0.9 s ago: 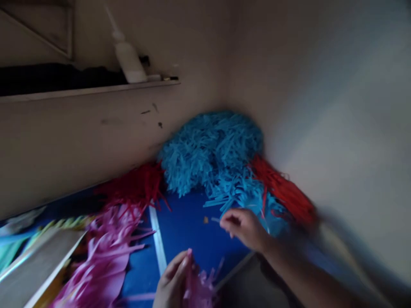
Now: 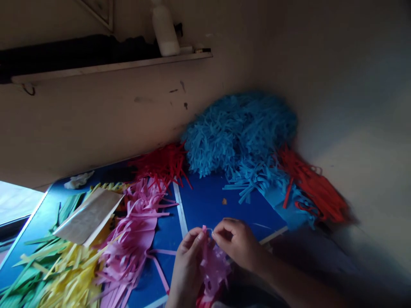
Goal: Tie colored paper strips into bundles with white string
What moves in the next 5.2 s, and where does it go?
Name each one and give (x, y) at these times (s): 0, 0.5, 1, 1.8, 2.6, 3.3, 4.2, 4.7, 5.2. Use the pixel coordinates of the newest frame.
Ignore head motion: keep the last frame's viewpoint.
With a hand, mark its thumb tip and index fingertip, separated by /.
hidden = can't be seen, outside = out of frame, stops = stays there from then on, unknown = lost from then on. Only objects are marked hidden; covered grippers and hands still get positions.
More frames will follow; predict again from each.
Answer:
pink paper tassel: (213, 264) (213, 265) (217, 267) (217, 269) (211, 271) (216, 274) (189, 302) outside hidden
brown paper card: (90, 216) (90, 216) (90, 216) (90, 216) (90, 216) (90, 216) (90, 216) (90, 216) (83, 188)
white string: (211, 230) (211, 236) (215, 232) (224, 222) (218, 238) (220, 239) hidden hidden hidden
left hand: (205, 233)/(202, 232) (208, 234)/(205, 233) stops
right hand: (215, 232)/(215, 241) (214, 238)/(211, 245) (214, 233)/(212, 236) (211, 230)/(211, 232) (211, 247)/(220, 265) (213, 252)/(225, 256) unknown

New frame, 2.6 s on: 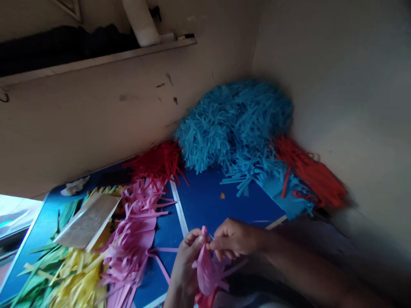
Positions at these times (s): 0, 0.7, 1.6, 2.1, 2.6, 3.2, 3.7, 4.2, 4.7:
pink paper tassel: (209, 267) (216, 269) (190, 297) (181, 306) hidden hidden hidden hidden hidden
brown paper card: (89, 221) (89, 221) (89, 221) (89, 221) (75, 195) (137, 171) stops
right hand: (207, 244)/(218, 261) (210, 249)/(223, 251) unknown

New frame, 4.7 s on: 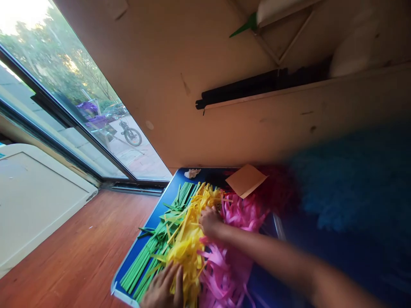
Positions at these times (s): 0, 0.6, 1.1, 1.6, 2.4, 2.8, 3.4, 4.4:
yellow fringed paper sheet: (189, 238) (191, 237) (197, 232) (197, 227) (199, 225) (190, 225) (263, 234) (323, 297)
left hand: (178, 271)/(181, 262) (185, 219)/(188, 220) (191, 222)/(191, 220) (192, 227)/(188, 218) (184, 215)/(183, 215) (164, 165)/(164, 165) (262, 266)/(277, 252) outside
right hand: (200, 225)/(202, 225) (201, 219)/(203, 219) (207, 231)/(208, 227) (203, 247)/(201, 232) (201, 253)/(200, 235) unknown

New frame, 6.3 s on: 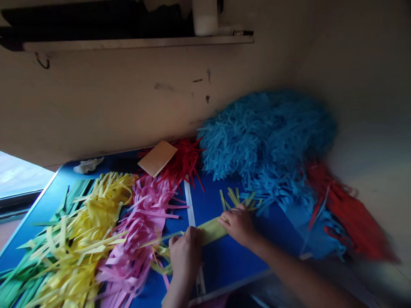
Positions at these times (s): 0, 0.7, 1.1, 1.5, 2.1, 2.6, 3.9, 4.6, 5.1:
yellow fringed paper sheet: (211, 230) (211, 230) (211, 227) (209, 225) (209, 224) (212, 221) (212, 223) (213, 228) (212, 227)
left hand: (197, 229)/(196, 235) (201, 240)/(206, 239) (197, 239)/(204, 236) (195, 234)/(200, 232) (195, 229)/(196, 235) (197, 230)/(205, 229) (198, 229)/(202, 231) (198, 237)/(200, 239) (197, 233)/(198, 235)
right hand: (220, 218)/(224, 222) (226, 225)/(220, 219) (228, 231)/(219, 225) (220, 224)/(222, 221) (219, 218)/(222, 218) (221, 219)/(218, 205) (222, 215)/(219, 215) (226, 222)/(229, 222) (224, 216)/(227, 217)

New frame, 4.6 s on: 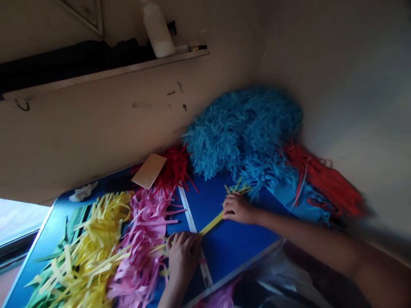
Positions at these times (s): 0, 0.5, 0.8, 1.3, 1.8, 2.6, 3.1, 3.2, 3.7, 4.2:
yellow fringed paper sheet: (211, 225) (210, 224) (207, 225) (208, 224) (210, 225) (208, 225) (219, 256) (224, 268) (233, 264) (226, 269)
left hand: (197, 236)/(201, 238) (197, 233)/(198, 234) (196, 237)/(208, 227) (199, 232)/(206, 230) (199, 232)/(199, 234) (198, 237)/(210, 229) unknown
right hand: (222, 217)/(225, 216) (220, 212)/(223, 212) (213, 221)/(214, 222) (212, 218)/(214, 221) (219, 217)/(221, 216) (210, 220)/(214, 222) (215, 266)/(213, 259) (218, 271)/(214, 256) (219, 253)/(220, 248) (219, 245)/(225, 242)

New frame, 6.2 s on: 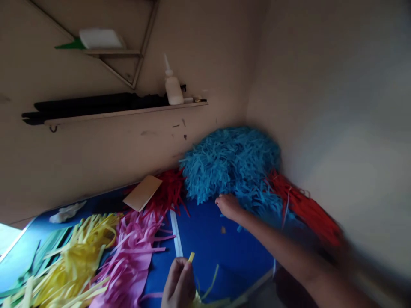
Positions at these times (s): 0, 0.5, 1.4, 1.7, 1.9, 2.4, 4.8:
yellow fringed paper sheet: (200, 291) (201, 302) (208, 295) (208, 296) (207, 293) (206, 286) (218, 289)
white string: (286, 207) (286, 207) (286, 207) (286, 207) (286, 207) (286, 207) (229, 228)
left hand: (190, 261)/(189, 271) (192, 261)/(190, 269) (202, 266)/(203, 266) (202, 270)/(204, 268) (204, 271)/(205, 271) (204, 274)/(203, 272) (205, 260)/(203, 262)
right hand: (215, 211)/(213, 211) (202, 253)/(200, 254) (204, 256)/(204, 260) (204, 261)/(200, 265) (206, 260)/(207, 262) (211, 260)/(216, 266) (226, 234)/(228, 235)

